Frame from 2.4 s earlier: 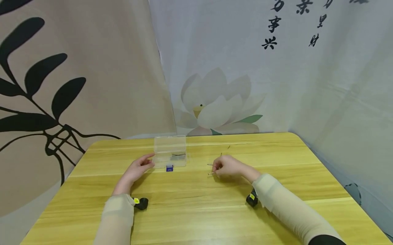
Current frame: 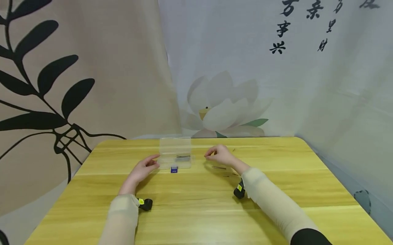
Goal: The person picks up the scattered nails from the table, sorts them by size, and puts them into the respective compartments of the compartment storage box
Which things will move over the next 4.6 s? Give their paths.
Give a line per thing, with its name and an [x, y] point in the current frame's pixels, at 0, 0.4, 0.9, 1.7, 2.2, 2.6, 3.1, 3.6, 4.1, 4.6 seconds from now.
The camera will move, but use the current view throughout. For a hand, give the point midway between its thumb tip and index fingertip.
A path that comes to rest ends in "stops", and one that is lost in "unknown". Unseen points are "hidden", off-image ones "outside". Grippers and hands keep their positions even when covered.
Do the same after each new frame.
long metal nail: [219, 167] [219, 167] [218, 169] [220, 167] [221, 161] [221, 153] [204, 152] [183, 153] [182, 157] hidden
right hand: [202, 157] [215, 167] [221, 170] [222, 167] [222, 159] [221, 151] [205, 151] [185, 152] [183, 155] [212, 159]

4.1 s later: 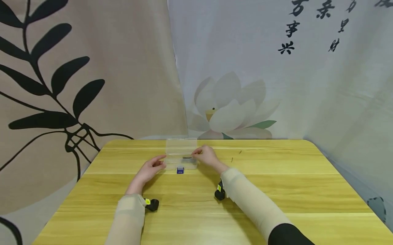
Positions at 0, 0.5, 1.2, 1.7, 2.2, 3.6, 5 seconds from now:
medium metal nail: [242, 177] [242, 177] [242, 176] [241, 176] [243, 176] [201, 160] hidden
right hand: [189, 155] [218, 160] [240, 176] [241, 178] [240, 176] [200, 161] [214, 166]

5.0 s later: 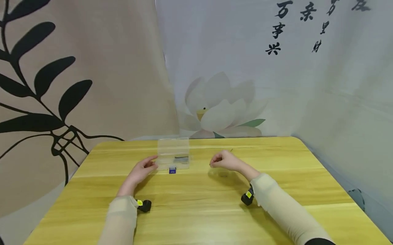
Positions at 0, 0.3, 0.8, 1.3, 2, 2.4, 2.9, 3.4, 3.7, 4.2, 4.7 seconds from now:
thin silver nail: [223, 177] [223, 177] [223, 176] [224, 177] [226, 165] [223, 154] [217, 155] [196, 159] [188, 161] [186, 162] hidden
right hand: [206, 165] [220, 172] [222, 176] [223, 177] [223, 164] [221, 153] [215, 155] [195, 158] [187, 160] [185, 160] [200, 157]

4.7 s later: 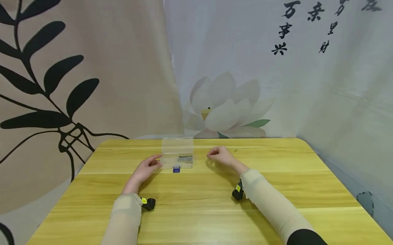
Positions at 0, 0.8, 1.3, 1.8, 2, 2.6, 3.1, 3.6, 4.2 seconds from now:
short dark nail: [228, 159] [228, 159] [228, 158] [227, 159] [227, 159] [229, 151] [226, 144] [217, 152] [193, 160]
right hand: [204, 156] [224, 154] [224, 156] [225, 157] [225, 157] [226, 150] [223, 144] [213, 151] [191, 159]

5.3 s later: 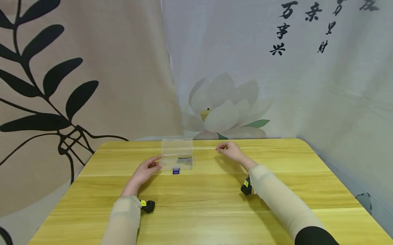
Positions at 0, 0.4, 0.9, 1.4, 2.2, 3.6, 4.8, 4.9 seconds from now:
short dark nail: hidden hidden [235, 152] [234, 153] [234, 151] [199, 153] [189, 162] [190, 163]
right hand: [214, 150] [230, 148] [233, 150] [232, 151] [231, 150] [197, 152] [186, 161] [187, 160]

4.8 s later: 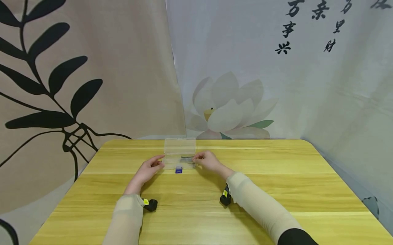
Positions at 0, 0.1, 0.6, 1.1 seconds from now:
right hand: [190, 160] [191, 159] [208, 149] [224, 148]

